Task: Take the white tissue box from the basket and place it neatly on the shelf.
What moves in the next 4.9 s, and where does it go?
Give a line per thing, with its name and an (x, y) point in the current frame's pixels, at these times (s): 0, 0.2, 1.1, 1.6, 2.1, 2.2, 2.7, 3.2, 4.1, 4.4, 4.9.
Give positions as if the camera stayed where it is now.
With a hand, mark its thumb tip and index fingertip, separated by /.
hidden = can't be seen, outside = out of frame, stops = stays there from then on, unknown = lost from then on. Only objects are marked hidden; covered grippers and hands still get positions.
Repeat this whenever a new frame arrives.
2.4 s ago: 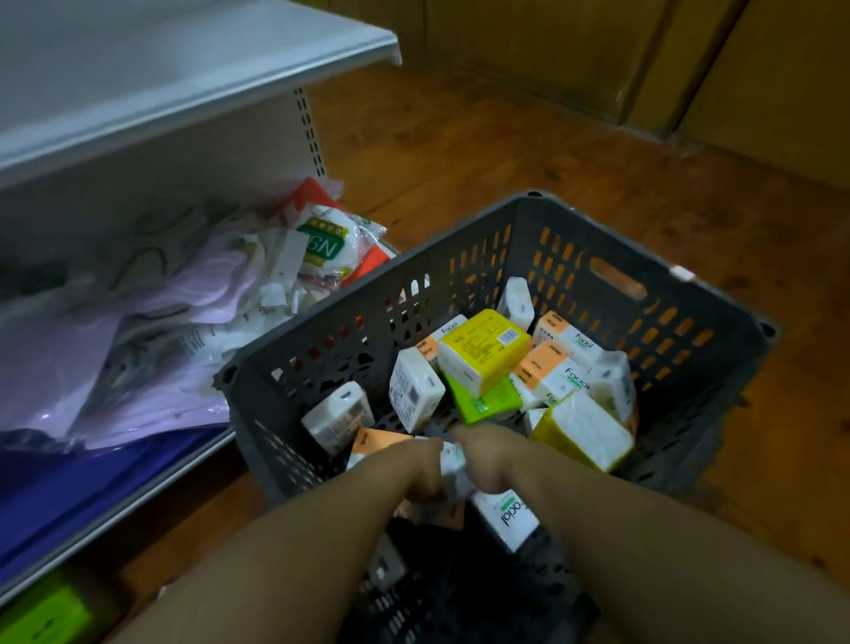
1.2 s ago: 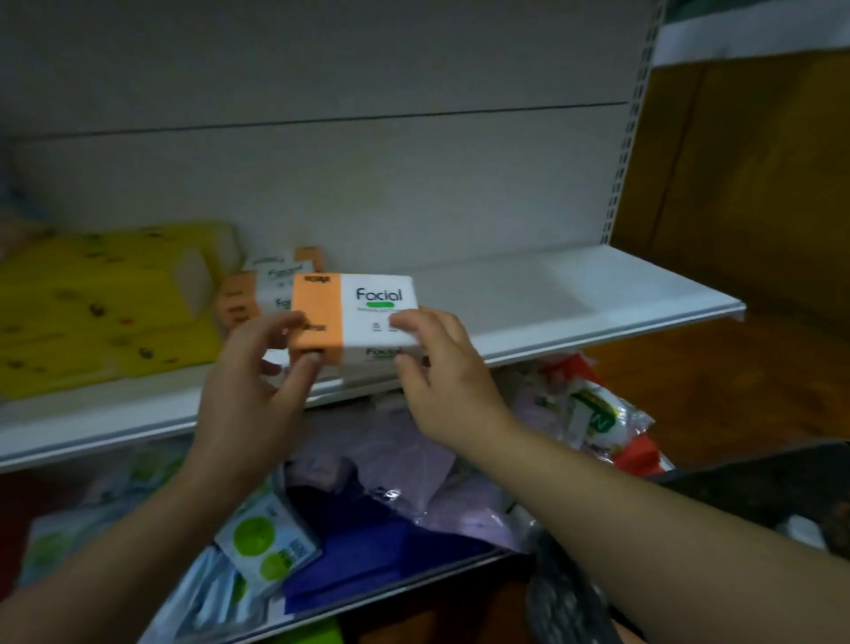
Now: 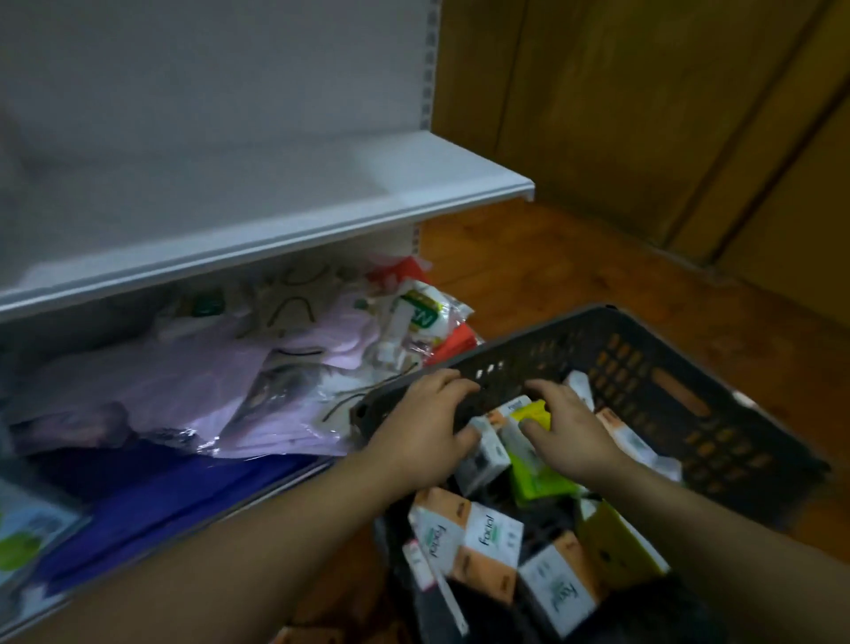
white and orange Facial tissue pack: (481, 455) (486, 456) (504, 400) (496, 337) (387, 243) (367, 232) (149, 198) (91, 184) (80, 171) stops
yellow winking-face tissue pack: (529, 428) (529, 428) (529, 428) (529, 428) (529, 428) (529, 428) (529, 428) (529, 428) (529, 428) (529, 428) (556, 429)
left hand: (479, 426)/(476, 376) (494, 438)/(486, 408) (501, 404)/(478, 369) (486, 366)/(476, 345) (363, 264)/(348, 226) (328, 249)/(313, 212) (11, 195)/outside outside (212, 171)/(208, 93) (498, 408)/(492, 346) (527, 431)/(511, 401)
right hand: (518, 415)/(523, 378) (524, 455)/(534, 417) (536, 418)/(527, 398) (516, 364)/(533, 325) (415, 297)/(421, 241) (391, 291)/(394, 232) (169, 239)/(164, 170) (115, 196)/(98, 155) (329, 260)/(337, 241) (515, 398)/(517, 375) (558, 455)/(576, 414)

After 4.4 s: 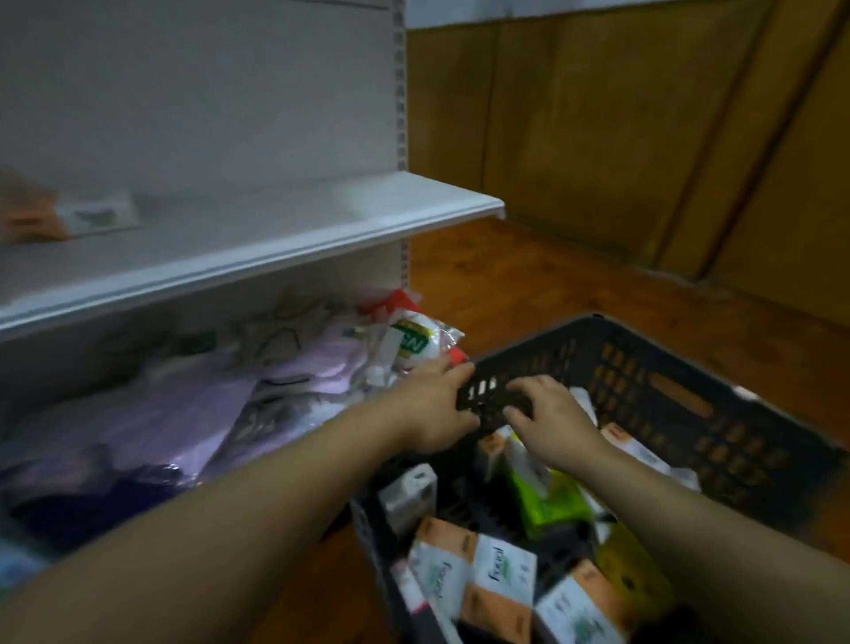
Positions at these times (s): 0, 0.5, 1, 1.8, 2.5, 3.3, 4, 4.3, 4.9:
yellow winking-face tissue pack: (529, 465) (552, 445) (552, 415) (402, 240) outside outside hidden hidden hidden
left hand: (482, 412)/(473, 353) (526, 448)/(508, 420) (541, 430)/(529, 433) (355, 246)/(345, 221) outside outside (271, 413)/(260, 322) (483, 453)/(480, 411) unknown
right hand: (504, 407)/(506, 386) (561, 472)/(576, 428) (572, 417)/(590, 396) (449, 256)/(454, 213) outside outside (332, 391)/(329, 362) (491, 433)/(494, 408) unknown

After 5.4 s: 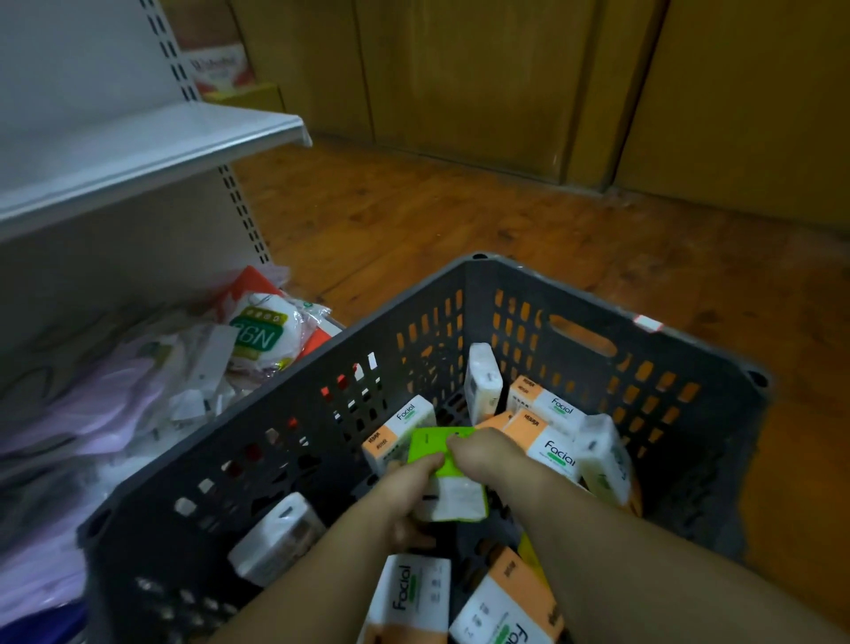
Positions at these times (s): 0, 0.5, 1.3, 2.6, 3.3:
green smiley tissue pack: (446, 471) (334, 375) outside hidden hidden
left hand: (452, 456)/(441, 469) (254, 338)/(230, 341) outside unknown
right hand: (453, 432)/(467, 445) (371, 335)/(356, 352) outside unknown

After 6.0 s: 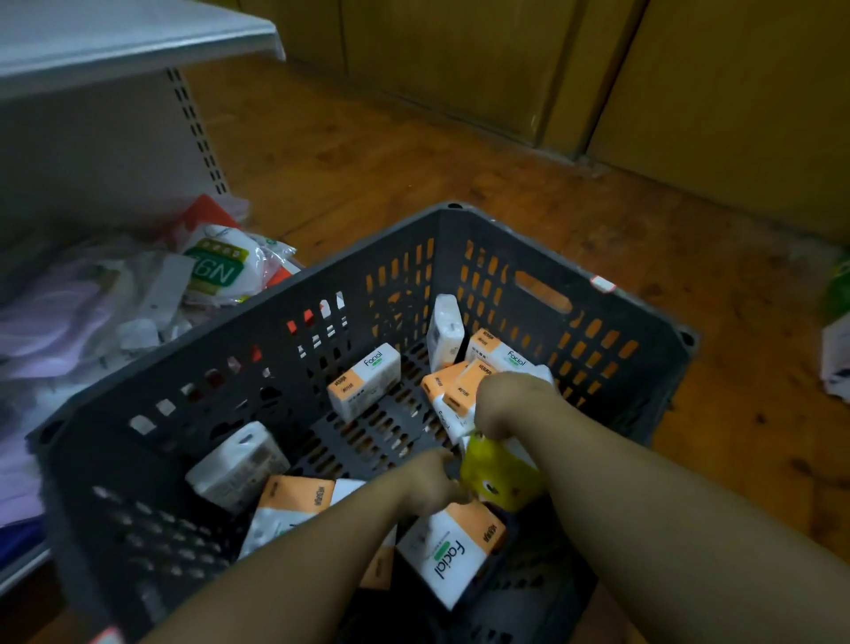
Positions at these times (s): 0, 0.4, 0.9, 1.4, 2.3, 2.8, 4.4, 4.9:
yellow winking-face tissue pack: (502, 469) (396, 366) outside hidden hidden hidden hidden hidden
left hand: (476, 493)/(469, 469) (377, 372)/(352, 340) outside unknown
right hand: (486, 413)/(488, 412) (432, 332)/(424, 337) (35, 251)/(120, 92) unknown

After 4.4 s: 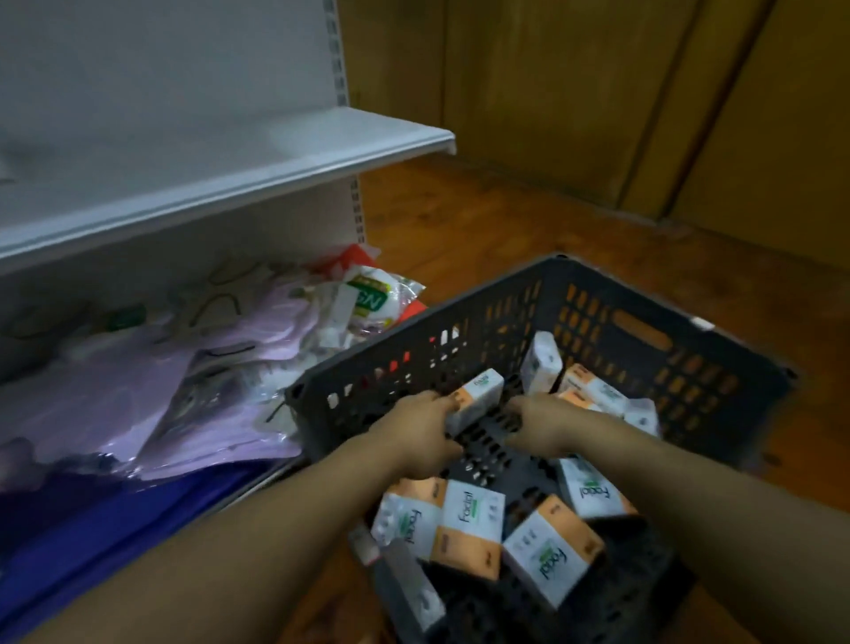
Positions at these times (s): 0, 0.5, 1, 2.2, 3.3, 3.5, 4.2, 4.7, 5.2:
white and orange Facial tissue pack: (469, 528) (465, 524) (462, 520) (107, 122) outside outside outside stops
white and orange Facial tissue pack: (474, 400) (474, 400) (474, 400) (474, 400) (474, 400) (474, 400) (474, 400) (480, 392) (491, 397)

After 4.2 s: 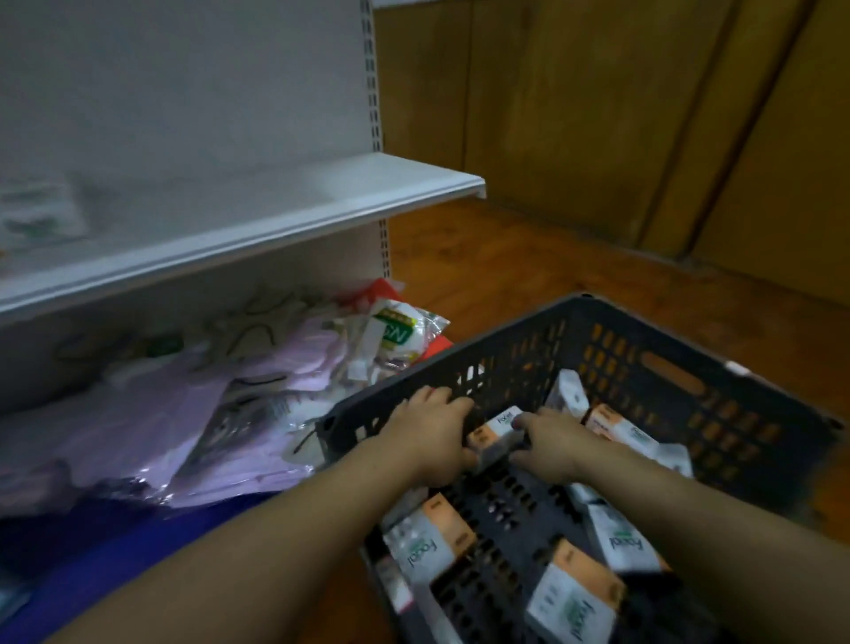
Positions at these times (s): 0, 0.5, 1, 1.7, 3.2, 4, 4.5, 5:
white and orange Facial tissue pack: (495, 436) (504, 430) (515, 436) (413, 299) (18, 243) hidden hidden hidden
white and orange Facial tissue pack: (404, 507) (404, 507) (404, 507) (404, 507) hidden hidden hidden (474, 427)
left hand: (477, 453)/(470, 394) (492, 447)/(480, 423) (502, 439)/(504, 428) (361, 314)/(371, 265) outside (494, 468)/(479, 421) (421, 487)/(424, 468) (459, 396)/(451, 390)
right hand: (506, 452)/(512, 423) (524, 458)/(527, 425) (541, 443)/(532, 401) (456, 306)/(461, 263) (57, 234)/(66, 198) (543, 471)/(549, 447) (473, 497)/(475, 474) (492, 416)/(490, 409)

